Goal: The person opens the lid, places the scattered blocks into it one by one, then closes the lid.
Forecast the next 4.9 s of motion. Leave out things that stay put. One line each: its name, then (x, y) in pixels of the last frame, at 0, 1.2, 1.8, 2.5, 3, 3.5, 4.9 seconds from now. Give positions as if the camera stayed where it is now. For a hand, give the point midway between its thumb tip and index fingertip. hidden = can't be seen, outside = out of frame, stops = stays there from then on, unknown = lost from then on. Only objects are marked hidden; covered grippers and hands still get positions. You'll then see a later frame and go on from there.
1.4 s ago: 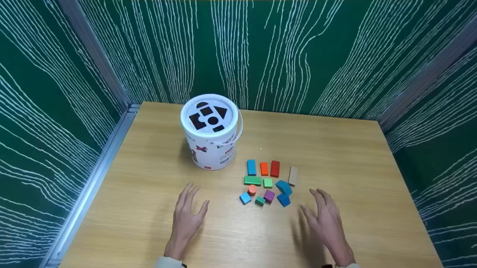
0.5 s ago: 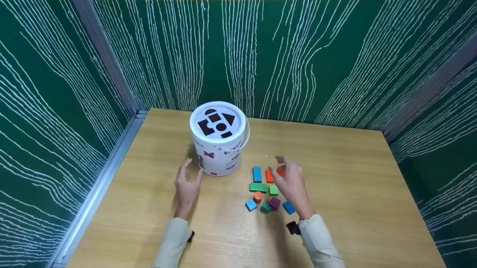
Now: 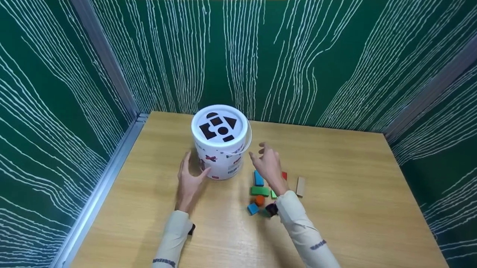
white toy bucket with handle: (221, 148) (221, 147) (218, 147) (218, 148) (216, 147) (219, 154) (201, 207)
white shape-sorter lid: (219, 126) (219, 126) (217, 126) (217, 126) (216, 124) (218, 131) (203, 201)
left hand: (209, 157) (216, 154) (220, 154) (222, 153) (220, 152) (222, 163) (202, 227)
right hand: (264, 147) (255, 129) (246, 121) (238, 126) (231, 125) (229, 124) (208, 204)

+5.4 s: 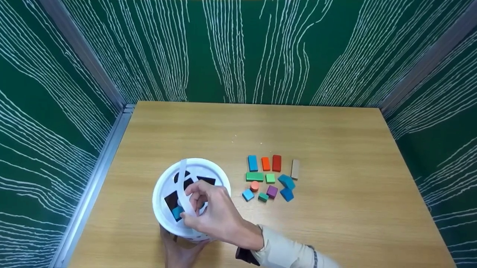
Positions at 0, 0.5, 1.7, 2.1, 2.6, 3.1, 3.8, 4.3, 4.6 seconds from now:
right hand: (193, 205) (201, 196) (238, 192) (233, 197) (233, 197) (233, 198) (233, 199) (229, 207) (228, 209)

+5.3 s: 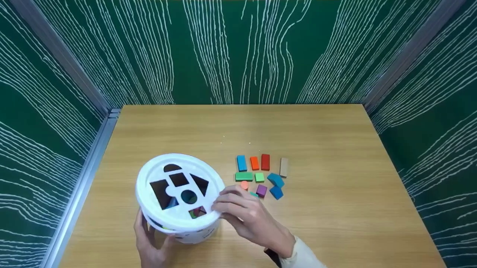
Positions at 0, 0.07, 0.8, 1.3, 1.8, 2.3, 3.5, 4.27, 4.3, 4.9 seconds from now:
white shape-sorter lid: (180, 191) (184, 192) (252, 184) (301, 180) (324, 165) (321, 163) (315, 166) stops
right hand: (224, 211) (228, 213) (300, 199) (337, 191) (353, 183) (344, 180) (337, 184) (327, 191) (326, 191) (305, 195)

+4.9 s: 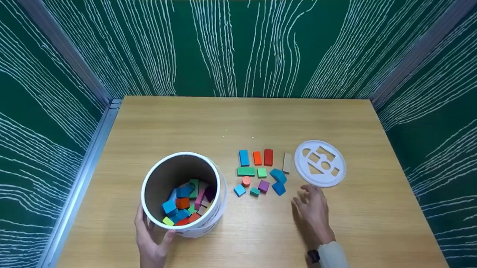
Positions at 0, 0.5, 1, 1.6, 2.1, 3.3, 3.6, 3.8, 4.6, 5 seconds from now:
dark blue wooden block: (279, 188) (279, 188) (278, 189) (279, 191) (284, 193) (283, 197) (279, 197) (277, 196) (261, 191) (249, 190)
right hand: (308, 192) (293, 188) (286, 188) (286, 189) (291, 192) (288, 198) (285, 199) (282, 199) (266, 195) (253, 194)

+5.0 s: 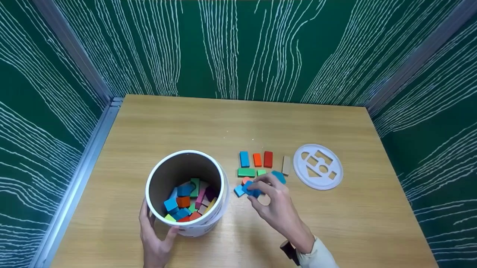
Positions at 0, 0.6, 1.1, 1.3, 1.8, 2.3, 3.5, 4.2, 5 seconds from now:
dark blue wooden block: (252, 189) (238, 184) (226, 187) (222, 186) (211, 185) (203, 191) hidden hidden hidden
right hand: (256, 193) (243, 188) (232, 190) (227, 190) (215, 189) (206, 192) (200, 193) (210, 187) (240, 182)

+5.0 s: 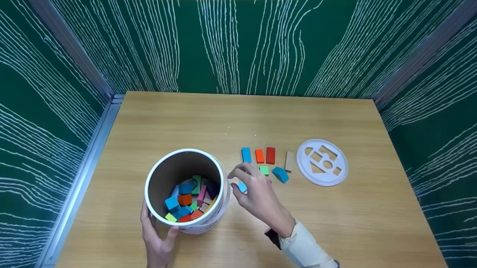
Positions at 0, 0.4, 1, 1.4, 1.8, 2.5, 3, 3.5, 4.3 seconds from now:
light blue wooden cube: (242, 187) (242, 187) (242, 187) (242, 187) (242, 187) hidden hidden (238, 188) (237, 199)
right hand: (240, 180) (244, 182) (246, 185) (245, 186) (245, 187) (246, 190) (246, 192) (245, 193) (247, 196)

